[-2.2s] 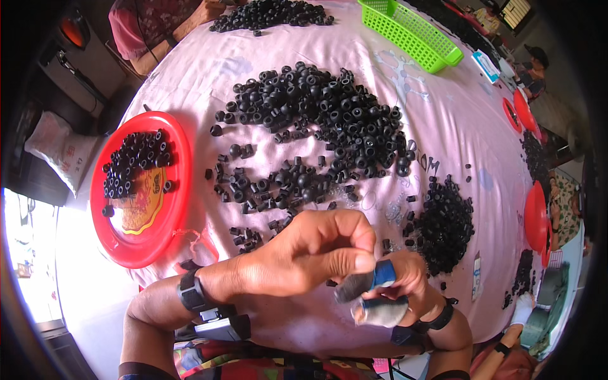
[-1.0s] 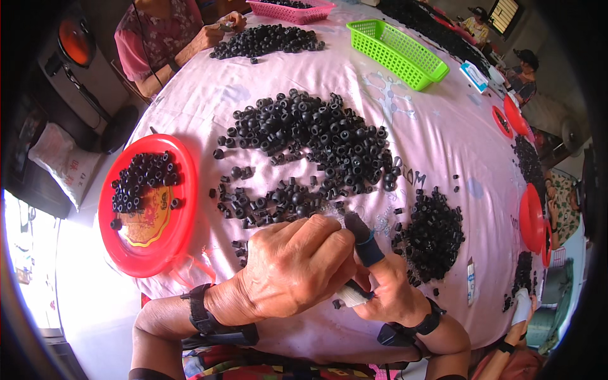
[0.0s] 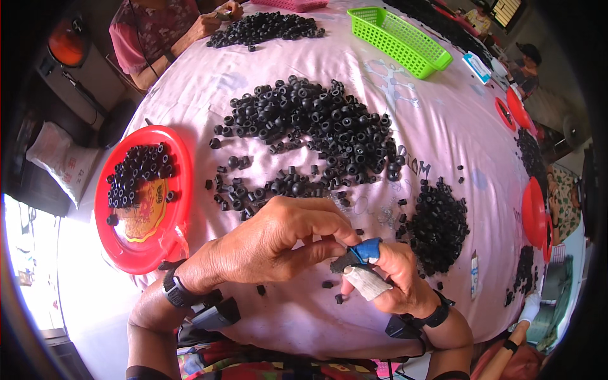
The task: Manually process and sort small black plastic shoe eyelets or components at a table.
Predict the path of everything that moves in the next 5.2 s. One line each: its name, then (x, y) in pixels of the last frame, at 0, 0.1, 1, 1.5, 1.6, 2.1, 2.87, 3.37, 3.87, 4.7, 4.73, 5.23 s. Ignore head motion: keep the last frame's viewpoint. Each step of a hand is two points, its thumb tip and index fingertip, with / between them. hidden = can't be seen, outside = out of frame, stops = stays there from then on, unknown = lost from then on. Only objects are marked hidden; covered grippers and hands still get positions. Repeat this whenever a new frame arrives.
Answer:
black strap-on device with pink ribbon: (204, 308) (206, 308) (218, 317) (246, 332) (251, 316) (295, 333) (306, 352) (280, 286) (328, 268) (358, 237) (360, 238) (408, 206)
left hand: (338, 253)/(354, 243) (337, 255)/(347, 245) (352, 249)/(377, 222) (413, 262)/(402, 280) (400, 246)/(381, 236) (394, 284)/(397, 272) (378, 317)/(394, 310) (404, 159)/(399, 168) (409, 181)/(408, 166) (386, 126)/(395, 126) (383, 127)/(391, 126) (406, 241)/(420, 210)
right hand: (356, 277)/(343, 268) (356, 281)/(345, 272) (377, 266)/(348, 262) (376, 293)/(383, 246) (399, 258)/(395, 230) (319, 337)/(327, 312) (342, 275)/(342, 269) (371, 260)/(373, 246) (345, 286)/(352, 260) (390, 229)/(389, 212) (393, 226)/(392, 207) (417, 198)/(425, 179)

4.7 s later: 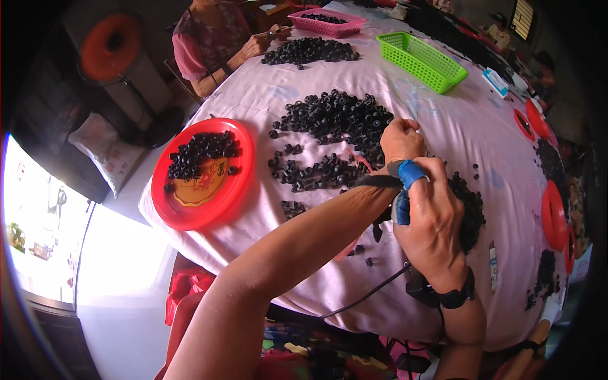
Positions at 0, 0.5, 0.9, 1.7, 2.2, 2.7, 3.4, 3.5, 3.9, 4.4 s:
black strap-on device with pink ribbon: (384, 195) (424, 183) (432, 201) (423, 210) (419, 217) (419, 227) (417, 227) (414, 229) (411, 232) (411, 233)
left hand: (407, 130)/(413, 129) (425, 215)/(436, 188) outside outside outside outside outside outside outside outside
right hand: (410, 189)/(405, 166) (431, 177)/(435, 158) (449, 189)/(442, 172) (444, 197)/(440, 185) (434, 201)/(431, 189) (439, 209)/(436, 197) (437, 209)/(436, 194) (432, 207)/(429, 190) (429, 212)/(434, 198) (425, 216)/(433, 200)

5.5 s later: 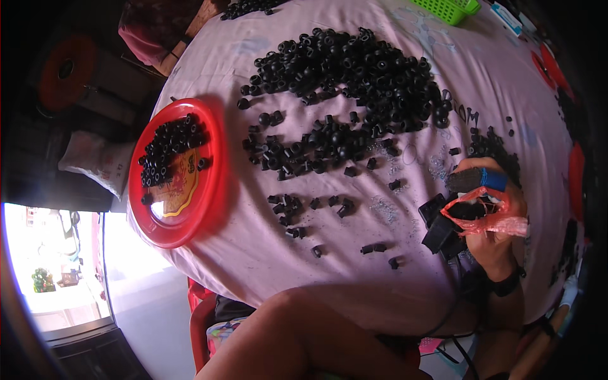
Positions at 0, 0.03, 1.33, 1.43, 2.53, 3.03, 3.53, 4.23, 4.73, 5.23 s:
black strap-on device with pink ribbon: (442, 228) (441, 228) (441, 234) (440, 233) (449, 227) (448, 216) (424, 213) (433, 215) (438, 199) (457, 229)
left hand: outside outside outside outside (456, 320)/(463, 302) (439, 224)/(430, 196) (402, 190)/(399, 173) (430, 256)/(423, 254) (425, 192)/(426, 148) (466, 213)/(424, 101)
right hand: (456, 208)/(469, 181) (455, 207)/(468, 181) (463, 229)/(463, 190) (461, 229)/(461, 190) (460, 216)/(476, 175) (459, 209)/(469, 172) (437, 228)/(448, 183) (446, 233)/(450, 190) (450, 225)/(462, 181) (439, 307)/(465, 204)

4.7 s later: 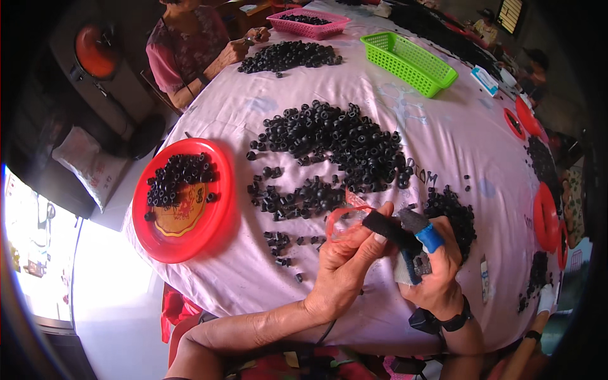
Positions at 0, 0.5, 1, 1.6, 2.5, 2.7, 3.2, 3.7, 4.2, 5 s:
black strap-on device with pink ribbon: (391, 237) (402, 253) (396, 244) (395, 250) (355, 230) (352, 226) (313, 264) (302, 276) (285, 262) (261, 273)
left hand: (381, 232)/(385, 203) (405, 239)/(385, 171) (419, 201)/(392, 145) (448, 242)/(453, 197) (371, 103)/(396, 83) (362, 94)/(382, 74) (427, 143)/(442, 126) (406, 135)/(406, 123) (348, 93)/(356, 88) (303, 84)/(306, 75)
right hand: (402, 257)/(407, 223) (394, 310)/(408, 237) (398, 294)/(400, 247) (396, 299)/(403, 258) (368, 258)/(367, 213) (352, 254)/(350, 216) (321, 284)/(333, 254) (305, 283)/(319, 267) (321, 279)/(330, 239) (337, 277)/(333, 256)

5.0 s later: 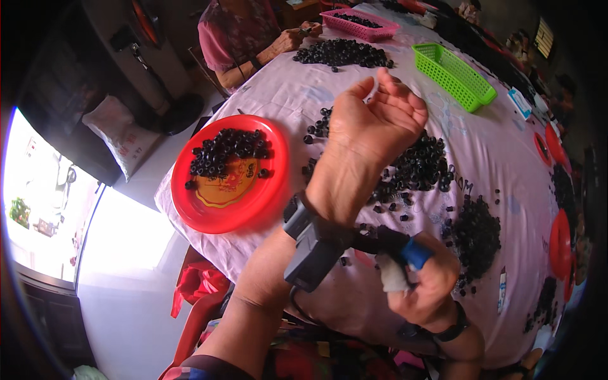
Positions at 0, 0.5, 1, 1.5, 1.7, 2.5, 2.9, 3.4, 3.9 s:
black strap-on device with pink ribbon: (315, 249) (354, 332) (356, 344) (344, 340) (348, 340) (350, 345) (359, 345) (332, 308) (300, 259)
left hand: (372, 79)/(378, 71) (514, 204)/(527, 219) (530, 255)/(535, 277) (527, 281)/(525, 301) (520, 301)/(518, 317) (526, 297)/(527, 320) (526, 241)/(540, 282) (489, 188)/(501, 196) (464, 172)/(466, 172)
right hand: (388, 260)/(388, 238) (388, 250)/(383, 237) (372, 280)/(363, 269) (373, 279)/(367, 275) (367, 289)/(357, 276) (401, 266)/(394, 253) (465, 227)/(456, 220) (439, 192)/(433, 190) (517, 181)/(505, 188)

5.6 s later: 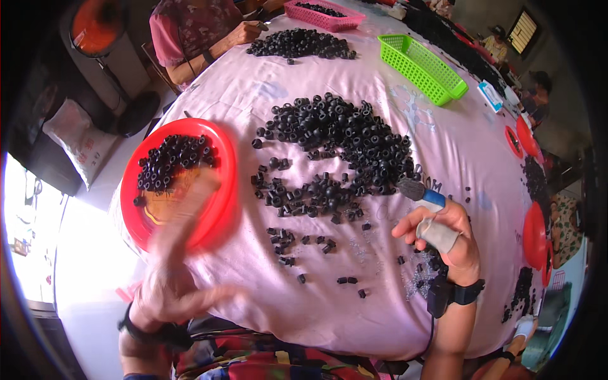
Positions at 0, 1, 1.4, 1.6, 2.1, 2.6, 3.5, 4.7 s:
black strap-on device with pink ribbon: (161, 334) (218, 312) (217, 311) (218, 312) (225, 317) (230, 327) (231, 327) (222, 321)
thin blue thread: hidden (295, 266) (294, 270) (302, 252) (314, 251) (310, 246) (309, 248) (316, 238)
left hand: (222, 273)/(218, 201) (352, 276)/(356, 271) (351, 272)/(359, 265) (350, 272)/(356, 267) (362, 255)/(360, 247) (369, 238)/(372, 239) (368, 249)/(365, 249) (365, 261)/(363, 268)
right hand: (425, 223)/(411, 210) (416, 268)/(375, 274) (405, 297)/(374, 278) (390, 306)/(366, 285) (401, 275)/(369, 242) (434, 244)/(408, 223) (381, 256)/(388, 231) (381, 274)/(374, 246)

